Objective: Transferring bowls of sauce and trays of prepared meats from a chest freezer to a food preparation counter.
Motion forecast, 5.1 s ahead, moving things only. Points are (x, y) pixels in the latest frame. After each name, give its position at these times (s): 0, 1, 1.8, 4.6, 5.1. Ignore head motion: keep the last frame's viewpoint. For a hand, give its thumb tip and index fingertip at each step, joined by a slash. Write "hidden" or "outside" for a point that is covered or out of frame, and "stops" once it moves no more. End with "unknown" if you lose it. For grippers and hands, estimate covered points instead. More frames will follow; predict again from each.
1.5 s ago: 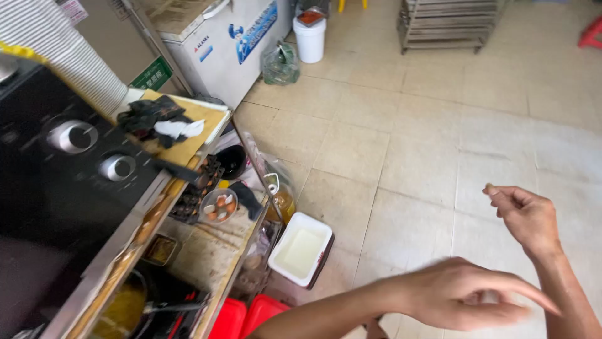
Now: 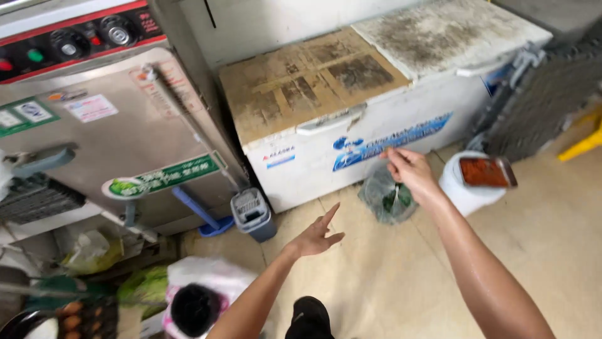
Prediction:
chest freezer lid: (309, 83) (282, 92) outside hidden hidden
blue plastic bag of food: hidden hidden outside outside (293, 16)
left hand: (343, 235)/(335, 201) (313, 129)/(311, 125) outside unknown
right hand: (389, 152)/(381, 159) outside outside (275, 14)/(274, 8) (290, 59)/(289, 51)

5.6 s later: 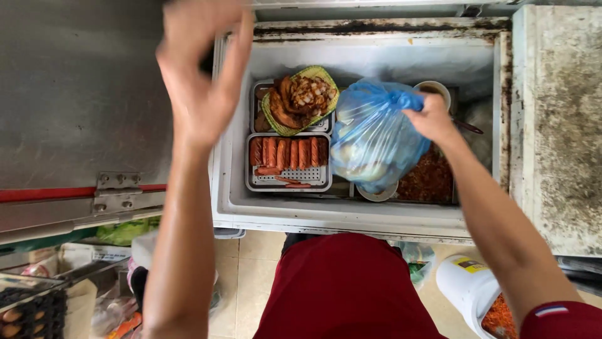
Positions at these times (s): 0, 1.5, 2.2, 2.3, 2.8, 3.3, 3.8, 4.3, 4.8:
white bowl of pâté with spoon: (377, 190) (377, 190) (336, 118) (332, 119) (319, 104) (303, 77) (319, 93) (327, 79) (267, 91)
left hand: (242, 26)/(239, 22) (249, 110)/(257, 110) (268, 106)/(269, 104) (272, 107)/(274, 104) (291, 112)/(286, 113) (274, 74)/(290, 74) (295, 79)/(305, 71) (309, 69)/(312, 67) (241, 86)/(256, 85)

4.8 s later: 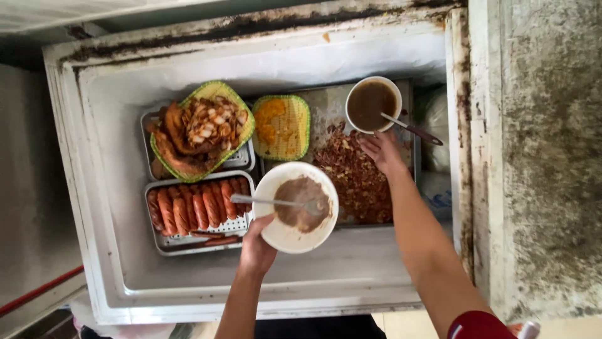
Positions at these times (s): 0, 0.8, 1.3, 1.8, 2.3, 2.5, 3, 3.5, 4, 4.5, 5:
white bowl of pâté with spoon: (295, 207) (292, 227) (288, 238) (255, 296) outside outside outside outside hidden hidden hidden
white bowl of brown sauce: (373, 105) (372, 100) (368, 107) (338, 179) outside outside outside hidden hidden hidden hidden
ladle with maroon handle: (412, 129) (412, 123) (412, 126) (390, 187) outside outside outside hidden hidden hidden hidden
left hand: (269, 215)/(282, 205) (262, 240)/(276, 222) (259, 253)/(269, 230) (226, 324)/(239, 292) outside outside outside unknown
right hand: (376, 131)/(380, 122) (373, 129)/(387, 113) (375, 135)/(388, 119) (359, 192)/(367, 173) (444, 296)/(430, 264) outside/(448, 309) outside outside outside outside outside

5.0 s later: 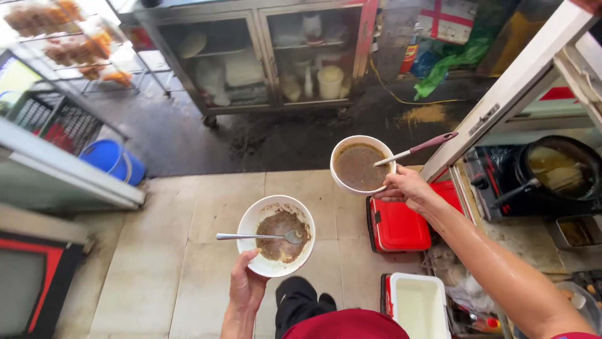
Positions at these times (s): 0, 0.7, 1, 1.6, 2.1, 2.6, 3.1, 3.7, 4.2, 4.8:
white bowl of pâté with spoon: (276, 235) (373, 33) outside outside outside outside outside outside outside outside
white bowl of brown sauce: (363, 165) outside outside outside outside outside stops
ladle with maroon handle: (417, 148) outside outside outside outside outside outside outside outside outside
left hand: (254, 251)/(264, 237) (348, 50)/(352, 54) (385, 5)/(386, 11) outside outside outside outside outside outside outside
right hand: (387, 181)/(380, 168) (452, 45)/(450, 40) (470, 7)/(467, 3) outside outside outside outside outside outside outside

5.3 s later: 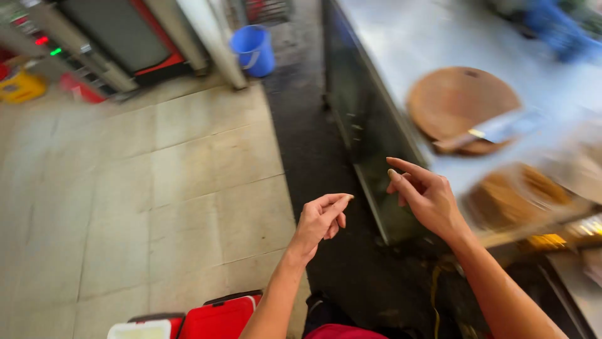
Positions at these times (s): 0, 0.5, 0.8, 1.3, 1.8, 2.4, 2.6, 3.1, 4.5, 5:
left hand: (344, 202)/(354, 203) (127, 175)/(140, 172) (30, 201)/(44, 197) outside outside outside outside outside outside outside
right hand: (395, 179)/(389, 163) (214, 83)/(216, 90) (78, 67)/(77, 89) outside outside outside outside outside outside outside

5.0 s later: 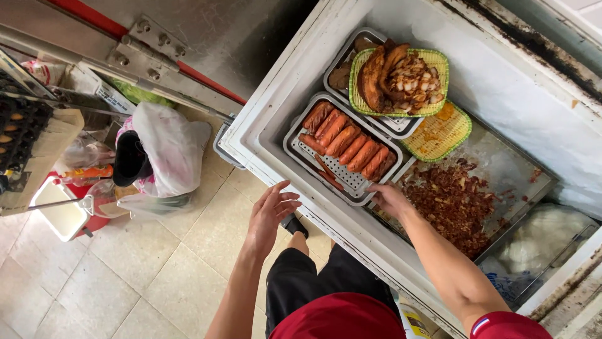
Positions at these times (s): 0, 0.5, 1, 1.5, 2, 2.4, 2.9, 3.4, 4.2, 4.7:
metal tray of sausages: (342, 149) (347, 145) (324, 150) (302, 156) (286, 169) (282, 170) (273, 171) (246, 187) (190, 226) (187, 243)
green basket of roast pork: (399, 82) (399, 82) (399, 82) (399, 82) (432, 64) (430, 44) (428, 49) (513, 76) (587, 117) (522, 61)
left hand: (274, 188)/(289, 183) (298, 186)/(295, 178) (292, 180)/(306, 180) (277, 190)/(285, 173) (265, 200)/(274, 182) (265, 201)/(271, 183) (251, 212)/(260, 190) (227, 241)/(237, 220) (173, 311)/(178, 286) (168, 327)/(171, 313)
right hand: (369, 188)/(371, 181) (381, 189)/(379, 185) (375, 196)/(371, 185) (453, 108)/(450, 108) (470, 91)/(477, 93) (465, 77)/(468, 81) (475, 96)/(477, 90) (589, 102)/(587, 86) outside outside

